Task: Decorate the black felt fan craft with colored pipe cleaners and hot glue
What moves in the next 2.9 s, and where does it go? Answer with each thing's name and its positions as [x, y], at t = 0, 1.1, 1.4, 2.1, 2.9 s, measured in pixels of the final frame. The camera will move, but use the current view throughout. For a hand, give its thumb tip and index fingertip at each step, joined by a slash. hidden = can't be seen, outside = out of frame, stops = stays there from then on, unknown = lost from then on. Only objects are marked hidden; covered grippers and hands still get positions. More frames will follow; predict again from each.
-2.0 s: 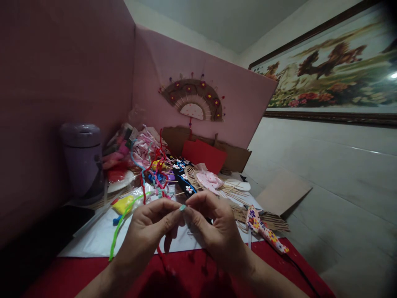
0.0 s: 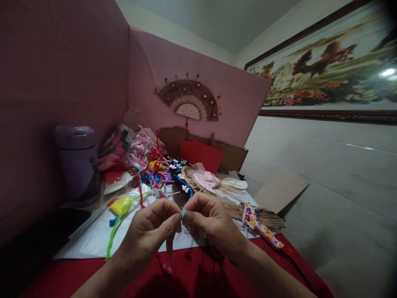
small teal pipe cleaner bud: [184, 213] [179, 199] [186, 185] [184, 187] [192, 199]
floral-patterned hot glue gun: [258, 224] [258, 222] [256, 221] [261, 212] [273, 218]
left hand: [183, 215]/[181, 223] [179, 203]/[175, 204] [185, 190]/[182, 192] [185, 192]/[181, 193] [190, 201]/[187, 207]
right hand: [181, 212]/[187, 215] [260, 228]/[260, 223] [258, 228]/[261, 220] [261, 217]/[265, 219] [265, 240]/[271, 255]

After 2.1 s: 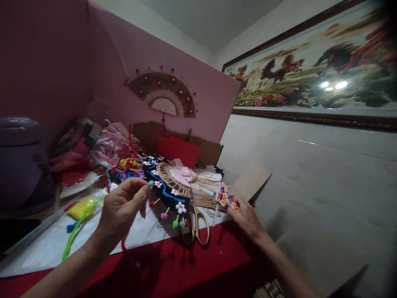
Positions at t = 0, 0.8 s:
small teal pipe cleaner bud: [151, 184] [159, 194]
left hand: [152, 188]/[149, 189] [156, 196]/[154, 203]
right hand: [228, 205]/[231, 206] [223, 222]/[229, 235]

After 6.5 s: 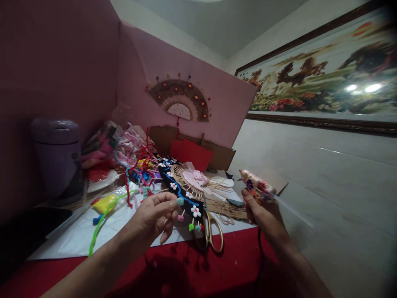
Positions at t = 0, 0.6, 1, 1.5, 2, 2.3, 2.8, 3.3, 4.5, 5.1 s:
small teal pipe cleaner bud: [181, 201] [168, 187] [151, 180] [154, 193] [154, 193] [154, 192] stops
floral-patterned hot glue gun: [257, 187] [234, 218] [233, 214] [232, 205] stops
left hand: [180, 200]/[175, 206] [169, 189]/[164, 193] [153, 184]/[151, 186] [155, 190]/[153, 195] [157, 193]/[155, 198] [157, 194]/[155, 199] [157, 195]/[156, 199] [158, 194]/[157, 199] [157, 195]/[160, 192] [159, 195]/[161, 195]
right hand: [241, 194]/[244, 207] [239, 224]/[235, 209] [196, 191]/[191, 192] [166, 193]/[162, 193] stops

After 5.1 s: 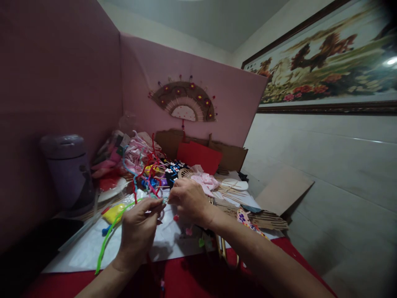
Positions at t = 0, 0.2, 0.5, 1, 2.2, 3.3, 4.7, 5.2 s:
left hand: [163, 205]/[166, 205] [164, 205]/[167, 205] [164, 204]/[166, 203] [163, 205]/[166, 205] [147, 191]/[146, 201] [144, 188]/[142, 197] [124, 183]/[124, 187] [127, 193]/[129, 191]
right hand: [173, 199]/[171, 203] [173, 198]/[171, 202] [172, 199]/[171, 202] [172, 199]/[171, 202] [217, 170]/[212, 178] [228, 187]/[221, 191] [222, 188]/[218, 196] [222, 188]/[217, 194]

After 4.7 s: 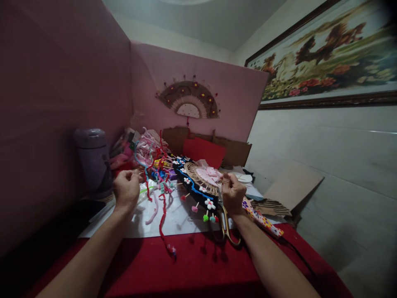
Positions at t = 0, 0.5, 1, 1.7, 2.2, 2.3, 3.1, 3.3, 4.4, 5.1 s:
lime green pipe cleaner: [142, 191] [142, 191] [134, 190] [119, 187] [159, 181] [123, 170] [145, 207] [169, 198] [199, 170] [196, 178]
left hand: [138, 170]/[138, 174] [141, 180]/[142, 179] [143, 195]/[144, 194] [154, 186]/[146, 185] [147, 178]/[147, 176] [146, 177]/[148, 174] [164, 175]/[161, 177] [166, 173]/[163, 174] [192, 168]/[197, 175] [186, 175]/[187, 181]
right hand: [225, 174]/[221, 182] [224, 174]/[221, 181] [224, 174]/[220, 179] [222, 174]/[218, 179] [222, 174]/[218, 180] [222, 175]/[218, 181] [218, 193]/[211, 195] [212, 202]/[204, 202] [203, 174]/[203, 179] [205, 184]/[201, 190]

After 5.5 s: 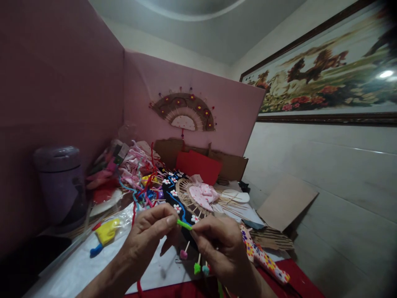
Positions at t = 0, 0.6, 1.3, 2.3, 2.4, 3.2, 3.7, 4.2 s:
lime green pipe cleaner: [186, 225] [190, 221] [186, 227] [187, 237] [187, 237] hidden hidden hidden
left hand: [177, 214]/[175, 231] [176, 222]/[187, 221] [180, 223]/[187, 229] [189, 233]/[186, 240] [189, 232]/[186, 239] [189, 232]/[186, 239] [187, 234]/[188, 246] [178, 237]/[183, 252]
right hand: [196, 234]/[192, 242] [200, 230]/[194, 237] [188, 230]/[186, 240] [188, 234]/[188, 249] [188, 234]/[189, 249] [188, 235]/[189, 250] [190, 233]/[194, 245] [186, 233]/[192, 247]

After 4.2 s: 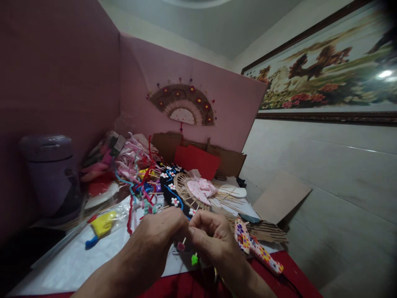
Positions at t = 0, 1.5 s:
left hand: [176, 229]/[180, 245] [180, 219]/[185, 231]

